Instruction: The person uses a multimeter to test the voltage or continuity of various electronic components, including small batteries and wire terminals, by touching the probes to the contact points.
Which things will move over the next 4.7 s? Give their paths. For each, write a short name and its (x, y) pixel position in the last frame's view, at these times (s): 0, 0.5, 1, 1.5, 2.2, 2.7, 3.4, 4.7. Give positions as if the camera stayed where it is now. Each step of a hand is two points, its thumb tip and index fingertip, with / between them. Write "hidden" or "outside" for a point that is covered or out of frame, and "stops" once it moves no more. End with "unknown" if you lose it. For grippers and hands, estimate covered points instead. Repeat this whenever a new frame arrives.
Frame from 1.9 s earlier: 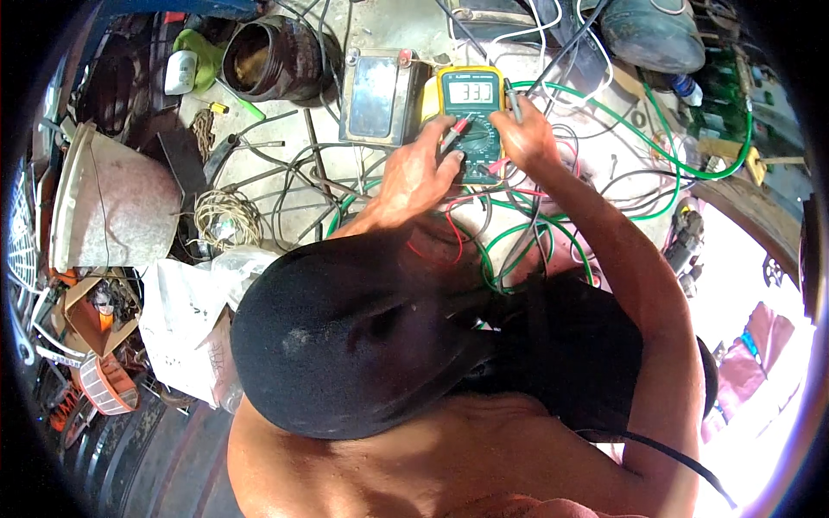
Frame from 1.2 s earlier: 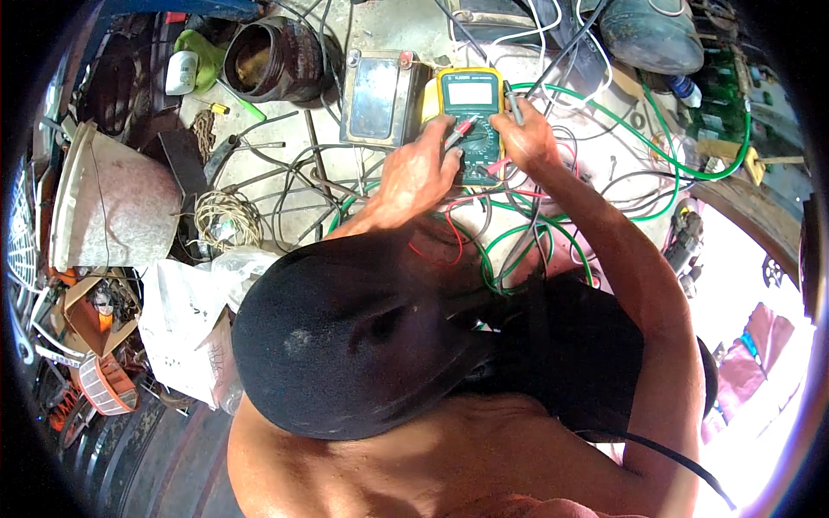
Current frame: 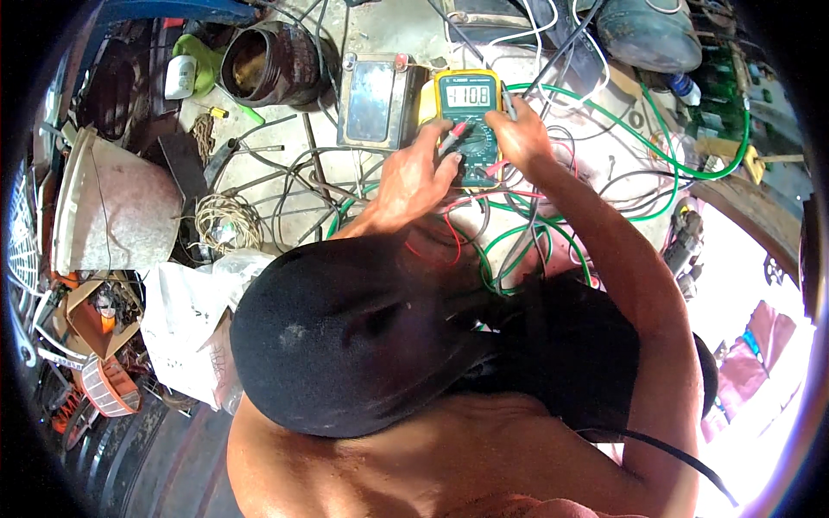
red multimeter probe with lead: (449, 140) (450, 138) (451, 137) (452, 137) (453, 139) (419, 121) (369, 98) (341, 88)
black multimeter probe with lead: (509, 106) (509, 108) (510, 108) (510, 108) (509, 109) (509, 108) (498, 126) (401, 138)
right hand: (490, 113)/(498, 104) (491, 115)/(496, 108) (491, 116)/(498, 110) (491, 117)/(496, 110) (491, 117)/(498, 109) (491, 118)/(495, 110) (503, 99)/(489, 103) (392, 107)/(387, 117)

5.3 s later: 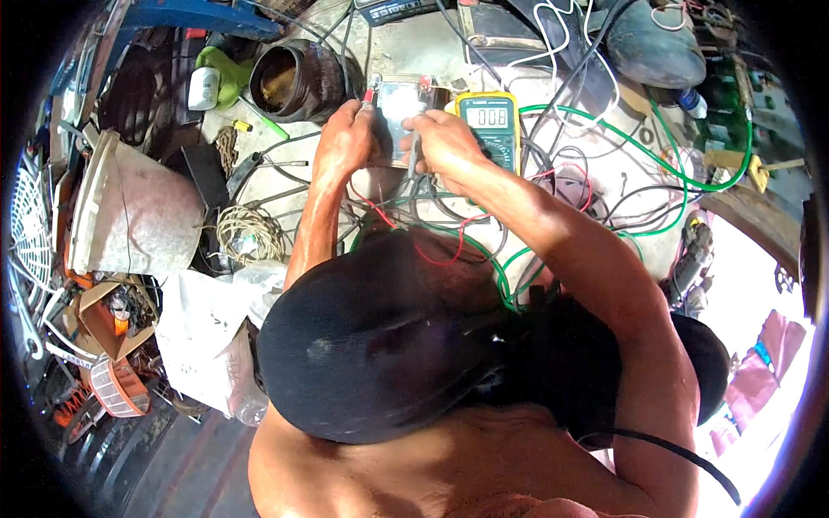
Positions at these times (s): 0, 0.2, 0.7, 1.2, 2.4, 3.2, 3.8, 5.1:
red multimeter probe with lead: (365, 107) (366, 108) (364, 107) (367, 107) (369, 107) (367, 113) (370, 107) (484, 150)
black multimeter probe with lead: (414, 146) (411, 145) (415, 145) (420, 145) (423, 144) (426, 147) (515, 100) (525, 145)
left hand: (368, 106)/(369, 120) (368, 107)/(368, 120) (367, 107)/(369, 124) (370, 107)/(370, 124) (371, 111)/(370, 121) (371, 111)/(369, 126) (373, 113)/(372, 125) (493, 164)/(469, 160)
right hand: (411, 120)/(403, 128) (409, 115)/(401, 128) (409, 117)/(402, 126) (416, 118)/(407, 127) (416, 122)/(410, 128) (419, 118)/(413, 128) (496, 72)/(488, 81) (518, 135)/(525, 161)

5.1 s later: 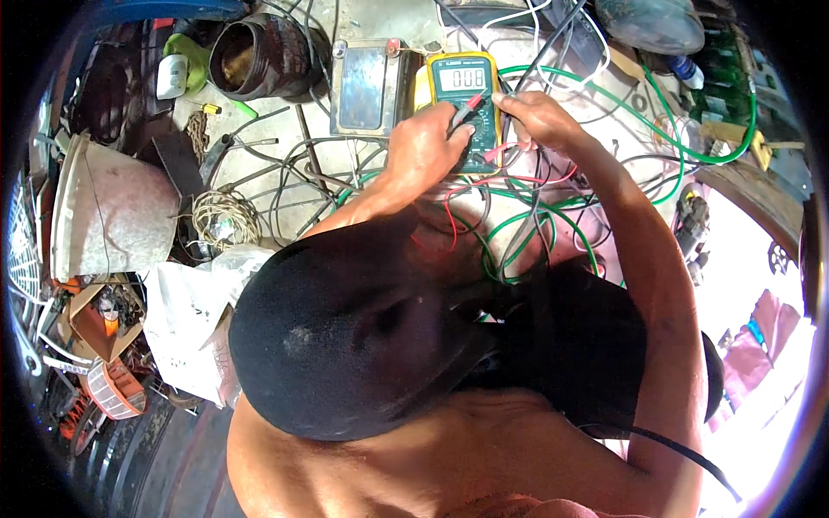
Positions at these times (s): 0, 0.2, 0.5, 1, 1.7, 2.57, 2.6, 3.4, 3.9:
red multimeter probe with lead: (461, 115) (463, 114) (465, 114) (461, 113) (384, 83) (343, 79) (342, 79) (334, 78) (334, 79)
black multimeter probe with lead: (506, 109) (506, 108) (506, 108) (504, 108) (530, 96) (421, 130) (421, 130) (411, 115) (402, 111)
left hand: (471, 129)/(445, 126) (470, 127)/(447, 124) (468, 129)/(450, 122) (468, 127)/(448, 124) (389, 98)/(379, 71) (344, 89)/(341, 67) (343, 88)/(340, 67) (331, 82)/(331, 64) (331, 86)/(334, 67)
right hand: (497, 98)/(507, 126) (496, 97)/(510, 127) (497, 95)/(513, 129) (492, 95)/(508, 127) (525, 76)/(511, 91) (410, 110)/(411, 127) (410, 109)/(410, 127) (397, 93)/(402, 111) (391, 83)/(391, 98)

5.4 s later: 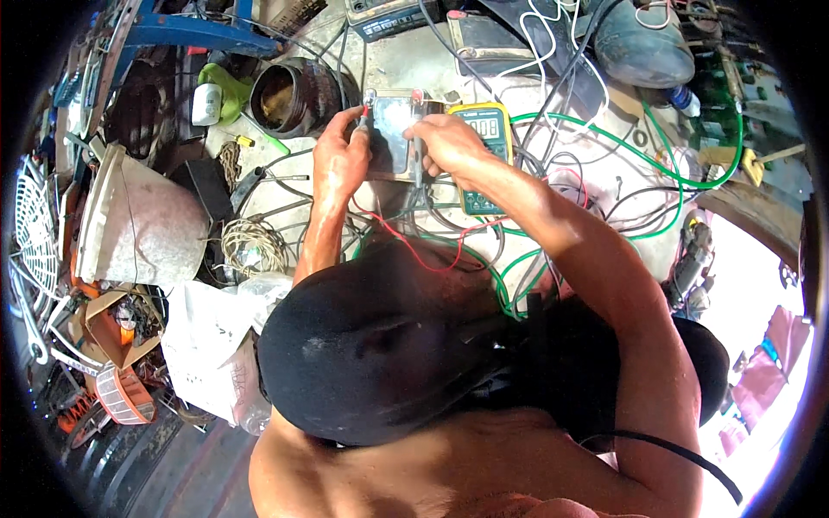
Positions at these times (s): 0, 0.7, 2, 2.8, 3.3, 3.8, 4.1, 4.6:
red multimeter probe with lead: (363, 123) (364, 123) (379, 181) (130, 150) (349, 210) (156, 192) (295, 151) (368, 99)
black multimeter probe with lead: (417, 154) (420, 154) (397, 236) (191, 190) (200, 202) (208, 211) (322, 218) (392, 134)
left hand: (362, 130)/(363, 113) (363, 131)/(363, 114) (376, 183)/(382, 178) (113, 165)/(131, 137) (369, 240)/(369, 185) (157, 183)/(172, 173) (311, 156)/(321, 154) (466, 282)/(501, 220)
right hand: (413, 129)/(406, 139) (413, 129)/(407, 140) (388, 233)/(399, 224) (356, 273)/(365, 264) (364, 223)/(373, 224) (478, 145)/(483, 139) (560, 192)/(571, 199) (557, 141)/(558, 129)

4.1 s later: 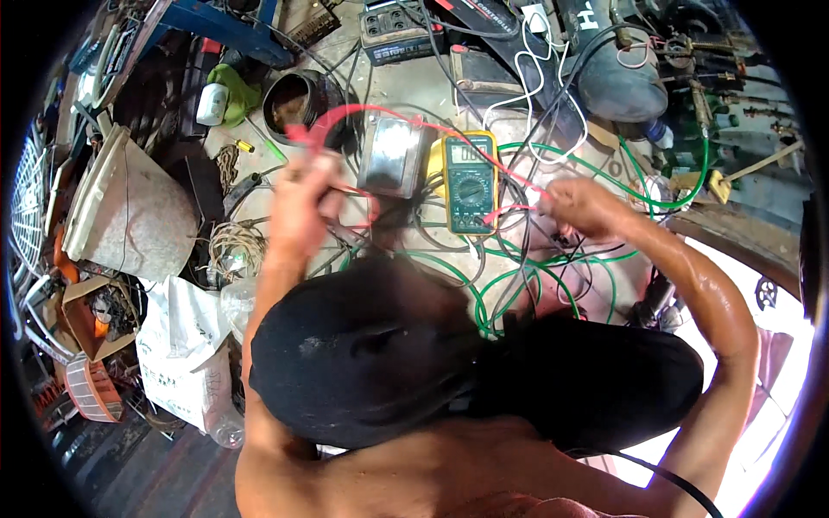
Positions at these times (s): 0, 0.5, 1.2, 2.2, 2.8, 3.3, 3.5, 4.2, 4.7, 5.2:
red multimeter probe with lead: (311, 153) (379, 116) (450, 88) (463, 89) (458, 97) hidden hidden hidden hidden hidden
black multimeter probe with lead: (328, 218) (398, 149) (478, 85) (479, 88) (465, 89) hidden hidden hidden hidden hidden
left hand: (325, 159)/(333, 159) (452, 293)/(487, 238) (461, 99)/(451, 98) (468, 90)/(471, 99) (467, 99)/(465, 111) (455, 99)/(455, 105) (453, 97)/(451, 105) (454, 88)/(446, 87) (468, 94)/(460, 86) (469, 95)/(460, 87)
right hand: (542, 212)/(552, 220) (542, 167)/(544, 158) (494, 86)/(494, 77) (489, 95)/(479, 70) (486, 90)/(471, 75) (528, 122)/(526, 113) (623, 203)/(615, 187) (578, 283)/(573, 271) (565, 279)/(563, 271) (563, 276)/(559, 268)

